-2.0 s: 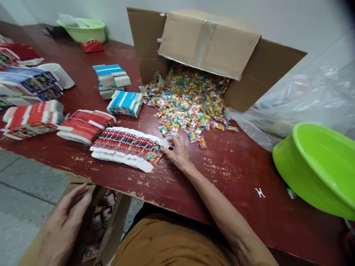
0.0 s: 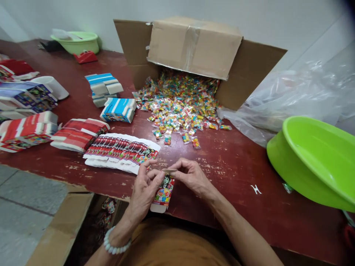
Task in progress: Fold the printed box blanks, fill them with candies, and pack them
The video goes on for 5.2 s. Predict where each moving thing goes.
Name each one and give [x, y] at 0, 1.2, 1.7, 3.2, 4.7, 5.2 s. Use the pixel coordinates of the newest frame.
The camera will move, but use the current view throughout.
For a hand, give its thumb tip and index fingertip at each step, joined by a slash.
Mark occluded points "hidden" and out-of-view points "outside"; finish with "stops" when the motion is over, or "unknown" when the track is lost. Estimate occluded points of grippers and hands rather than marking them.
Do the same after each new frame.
red printed candy box: [163, 190] [162, 188] [164, 188] [170, 184] [168, 190] [164, 191]
left hand: [166, 172]/[160, 163] [163, 167]/[173, 172] [164, 165]/[173, 168] [178, 179]/[179, 176] [165, 164]/[182, 167] [169, 167]/[177, 169]
right hand: [168, 173]/[170, 171] [167, 170]/[169, 172] [168, 173]/[162, 176] [181, 167]/[175, 164] [172, 174]/[170, 177] [165, 189]/[164, 179]

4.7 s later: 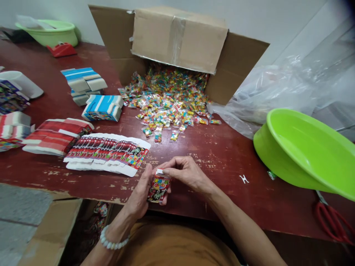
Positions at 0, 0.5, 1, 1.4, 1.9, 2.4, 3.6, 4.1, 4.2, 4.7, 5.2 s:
red printed candy box: [159, 188] [155, 190] [67, 242] hidden hidden hidden hidden hidden hidden hidden hidden
red printed candy box: hidden [135, 157] [135, 157] [137, 157] [154, 186] [149, 178] [164, 176] [165, 183] [164, 186] [161, 186] [160, 185]
right hand: [161, 172]/[159, 175] [155, 187]/[153, 177] [144, 153]/[147, 142] [148, 148]/[152, 149] [158, 162]/[158, 162] [160, 173]/[158, 158] [165, 165]/[167, 170] stops

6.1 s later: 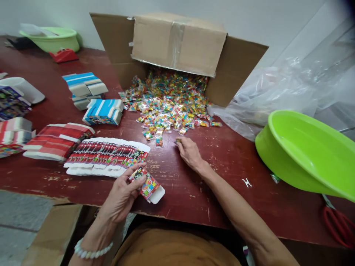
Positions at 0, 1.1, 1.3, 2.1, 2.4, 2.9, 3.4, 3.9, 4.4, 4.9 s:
red printed candy box: [147, 185] [160, 188] [160, 190] [157, 192] [157, 193] [129, 197] hidden hidden hidden hidden
red printed candy box: hidden hidden hidden [137, 161] [137, 161] [137, 161] [137, 161] [140, 162] [163, 204] [154, 182]
left hand: [149, 177]/[143, 165] [163, 173]/[169, 174] [164, 172]/[169, 174] [155, 166]/[173, 170] [156, 168]/[172, 178] [128, 186]/[137, 177] [62, 225]/[60, 216] [136, 174]/[133, 158] [175, 212]/[175, 213] [157, 188]/[152, 174]
right hand: [178, 144]/[173, 142] [173, 163]/[172, 156] [164, 177]/[165, 166] [162, 177]/[163, 180] [162, 179]/[164, 182] [158, 174]/[154, 171] [136, 163]/[147, 149] [151, 160]/[155, 160] [167, 185]/[165, 177] [157, 176]/[156, 177]

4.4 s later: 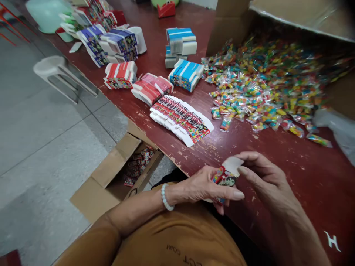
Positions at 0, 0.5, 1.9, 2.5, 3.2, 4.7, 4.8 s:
red printed candy box: [224, 181] [218, 157] [213, 161] [208, 165] [210, 148] [209, 165] [208, 164]
wrapped colorful candy packet: [226, 123] [226, 123] [226, 123] [224, 123] [230, 148] hidden hidden
left hand: [251, 199]/[236, 197] [226, 164]/[219, 149] [221, 139]/[228, 157] [219, 157]/[214, 149] [213, 149]/[201, 140] [219, 143]/[226, 152] [219, 143]/[226, 155]
right hand: [240, 168]/[237, 160] [227, 153]/[221, 153] [227, 147]/[224, 149] [221, 130]/[223, 119] [242, 148]/[240, 146] [231, 157]/[224, 154] [236, 154]/[229, 149]

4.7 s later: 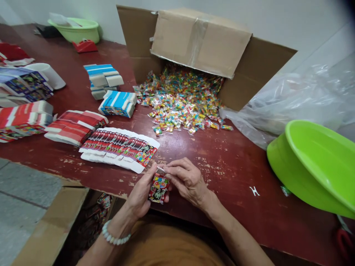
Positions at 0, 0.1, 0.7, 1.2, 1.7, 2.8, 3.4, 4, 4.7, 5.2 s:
red printed candy box: [159, 188] [160, 186] [160, 185] [159, 189] [158, 189] [78, 243] hidden hidden hidden hidden
red printed candy box: hidden hidden [147, 155] [147, 155] [147, 155] [146, 156] [155, 184] [156, 177] [159, 199] [157, 176]
left hand: [160, 164]/[171, 168] [160, 163]/[171, 171] [162, 166]/[166, 167] [157, 160]/[170, 166] [156, 163]/[173, 167] [81, 205]/[75, 197] [166, 191]/[173, 187] [171, 183]/[168, 177] [175, 204]/[166, 211] [169, 177]/[166, 172]
right hand: [169, 174]/[164, 173] [173, 169]/[168, 166] [170, 170]/[170, 158] [166, 177]/[163, 181] [163, 175]/[167, 178] [151, 150]/[159, 145] [163, 160]/[165, 158] [161, 174]/[162, 156] [167, 192]/[170, 189] [165, 168]/[166, 171]

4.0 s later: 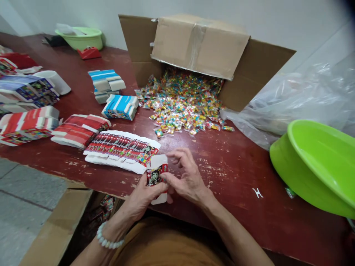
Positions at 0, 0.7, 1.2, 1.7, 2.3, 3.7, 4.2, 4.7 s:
red printed candy box: [157, 178] [159, 199] [158, 177] [161, 187] [157, 188] [150, 184] [162, 182] [162, 188]
wrapped yellow-orange candy packet: [171, 131] [171, 131] [171, 131] [171, 131] [171, 131] [171, 130] [169, 167] hidden
left hand: [171, 184]/[169, 179] [176, 205]/[167, 212] [170, 178]/[167, 174] [161, 176]/[157, 171] [157, 167]/[166, 182] [148, 174]/[142, 169] [166, 187]/[165, 177] [173, 187]/[172, 177]
right hand: [162, 175]/[163, 157] [168, 193]/[171, 190] [166, 169]/[167, 172] [165, 170]/[165, 170] [163, 169]/[163, 172] [176, 131]/[173, 133] [174, 159]/[171, 162] [170, 168]/[166, 170]

